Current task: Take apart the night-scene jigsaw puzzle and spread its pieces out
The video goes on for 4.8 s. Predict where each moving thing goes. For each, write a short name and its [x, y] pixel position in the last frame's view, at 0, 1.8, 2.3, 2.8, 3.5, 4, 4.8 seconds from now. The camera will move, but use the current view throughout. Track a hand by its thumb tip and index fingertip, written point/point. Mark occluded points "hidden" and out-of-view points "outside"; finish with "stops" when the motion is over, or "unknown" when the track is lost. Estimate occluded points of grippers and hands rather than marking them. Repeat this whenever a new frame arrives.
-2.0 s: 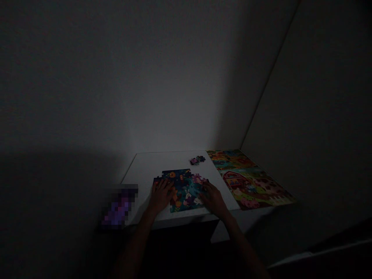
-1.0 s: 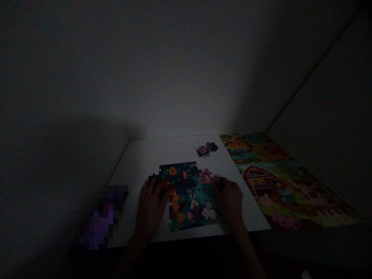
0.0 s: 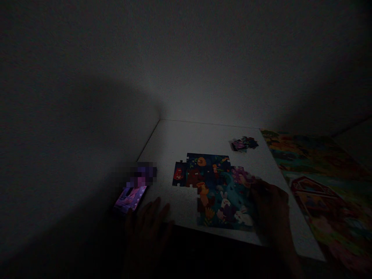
pink and purple puzzle piece: hidden [254, 182] [254, 181] [253, 182] [254, 177] [260, 167] [241, 139]
left hand: [164, 221]/[168, 206] [138, 212]/[128, 196] [160, 213]/[161, 204] [160, 210]/[155, 195] [204, 218]/[206, 197] [198, 218]/[203, 197] [196, 221]/[203, 197]

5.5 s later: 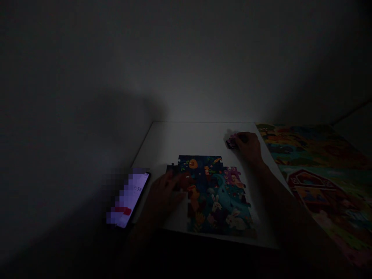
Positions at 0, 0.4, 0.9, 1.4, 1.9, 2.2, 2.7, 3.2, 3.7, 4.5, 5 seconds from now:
dark puzzle piece with red animal: [171, 170] [171, 170] [171, 170] [171, 177] [174, 178] [173, 177] [173, 178] [180, 173] [181, 172] hidden hidden
small stack of puzzle pieces: [232, 143] [232, 143] [232, 143] [232, 143] [232, 143] [232, 143] [232, 143] [232, 143] [232, 143] [240, 139] [241, 138]
left hand: [182, 195]/[180, 176] [176, 187]/[174, 165] [174, 183]/[173, 166] [173, 171]/[174, 164] [177, 171]/[175, 172] [177, 171]/[175, 171] [176, 173]/[175, 173] [181, 168]/[180, 166] [186, 162]/[185, 161] [237, 135]/[235, 133] [240, 145]/[238, 133]
right hand: [235, 137]/[237, 136] [242, 138]/[241, 136] [246, 138]/[244, 135] [255, 136]/[252, 133] [258, 137]/[254, 133] [257, 137]/[254, 134] [255, 138]/[253, 135] [255, 138]/[253, 135] [254, 137]/[253, 136] [256, 137]/[252, 134] [253, 137]/[249, 134]

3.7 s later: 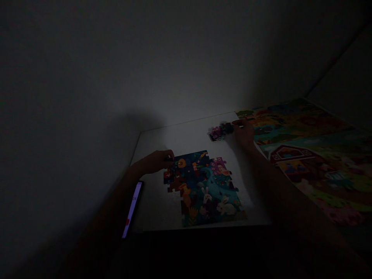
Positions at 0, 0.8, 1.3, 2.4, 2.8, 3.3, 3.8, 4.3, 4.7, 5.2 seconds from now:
teal and pink puzzle piece: [223, 175] [223, 175] [223, 175] [223, 175] [223, 175] [223, 175] [223, 175] [223, 175] [220, 166] [221, 166]
small stack of puzzle pieces: [221, 132] [221, 131] [223, 130] [219, 130] [220, 131] [215, 130] [215, 132] stops
left hand: [173, 163]/[173, 163] [218, 127]/[217, 126] [223, 135]/[220, 125] [215, 138]/[214, 127] [213, 137]/[212, 126] [211, 137]/[206, 122] [213, 138]/[209, 124] [193, 172]/[195, 161] [189, 191]/[187, 179] [187, 191]/[188, 180]

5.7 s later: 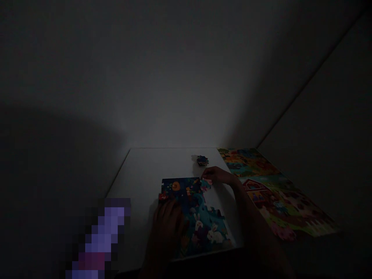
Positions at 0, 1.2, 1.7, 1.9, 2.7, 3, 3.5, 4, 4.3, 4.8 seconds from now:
dark puzzle piece with red animal: [163, 198] [169, 200] [168, 200] [168, 201] [171, 197] [184, 179] [202, 155] stops
teal and pink puzzle piece: [206, 184] [204, 158] [203, 159] [203, 159] [204, 159] [204, 159] hidden hidden hidden hidden
left hand: [179, 217]/[181, 208] [170, 210]/[167, 198] [172, 209]/[162, 197] [171, 208]/[164, 199] [169, 205]/[168, 193] [184, 185]/[182, 174] [204, 160]/[200, 151] [203, 160]/[198, 152] [177, 171]/[177, 169] [176, 174]/[175, 176]
right hand: [202, 179]/[203, 181] [208, 155]/[209, 155] [205, 156]/[206, 158] [207, 156]/[208, 158] [216, 156]/[214, 157] [216, 156]/[214, 157] [216, 156]/[214, 157] [216, 156]/[214, 157] [208, 162]/[207, 164] [206, 193]/[205, 182]

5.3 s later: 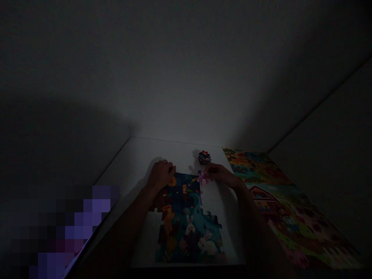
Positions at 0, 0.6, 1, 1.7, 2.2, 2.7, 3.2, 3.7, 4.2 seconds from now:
pink puzzle piece: [203, 177] [206, 154] [205, 154] [204, 155] [203, 155] [203, 155] [203, 155] hidden hidden
dark blue puzzle piece: hidden hidden hidden [164, 176] [168, 179] [195, 162] [208, 151] [206, 154] [205, 154]
left hand: [174, 167]/[172, 171] [173, 166]/[171, 170] [170, 166]/[171, 168] [171, 175]/[173, 172] [174, 174]/[173, 171] [198, 157]/[195, 154] [207, 145]/[207, 144] [204, 150]/[205, 149] [199, 147]/[201, 147]
right hand: [205, 174]/[207, 172] [209, 151]/[212, 154] [209, 152]/[211, 154] [211, 153]/[210, 154] [219, 154]/[216, 155] stops

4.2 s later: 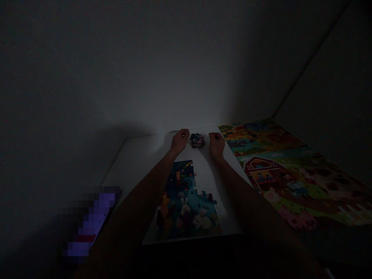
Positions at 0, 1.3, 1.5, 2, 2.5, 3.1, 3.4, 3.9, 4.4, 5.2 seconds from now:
teal and white puzzle piece: [211, 223] [211, 223] [207, 213] [205, 210] [205, 210] [204, 212] [203, 193] [201, 146] [195, 132] [194, 138]
left hand: [188, 132]/[190, 132] [174, 221]/[173, 202] [172, 216]/[171, 199] [172, 213]/[171, 198] [172, 212]/[170, 197] [171, 211]/[170, 197] [167, 208]/[169, 196] [154, 179]/[158, 173] [151, 174]/[154, 175] [152, 174]/[155, 173]
right hand: [211, 134]/[209, 135] [206, 220]/[208, 194] [205, 210]/[212, 193] [203, 207]/[212, 198] [206, 198]/[206, 194] [205, 204]/[206, 188] [207, 185]/[207, 178] [204, 145]/[208, 142] [196, 129]/[199, 128] [197, 135]/[198, 132]

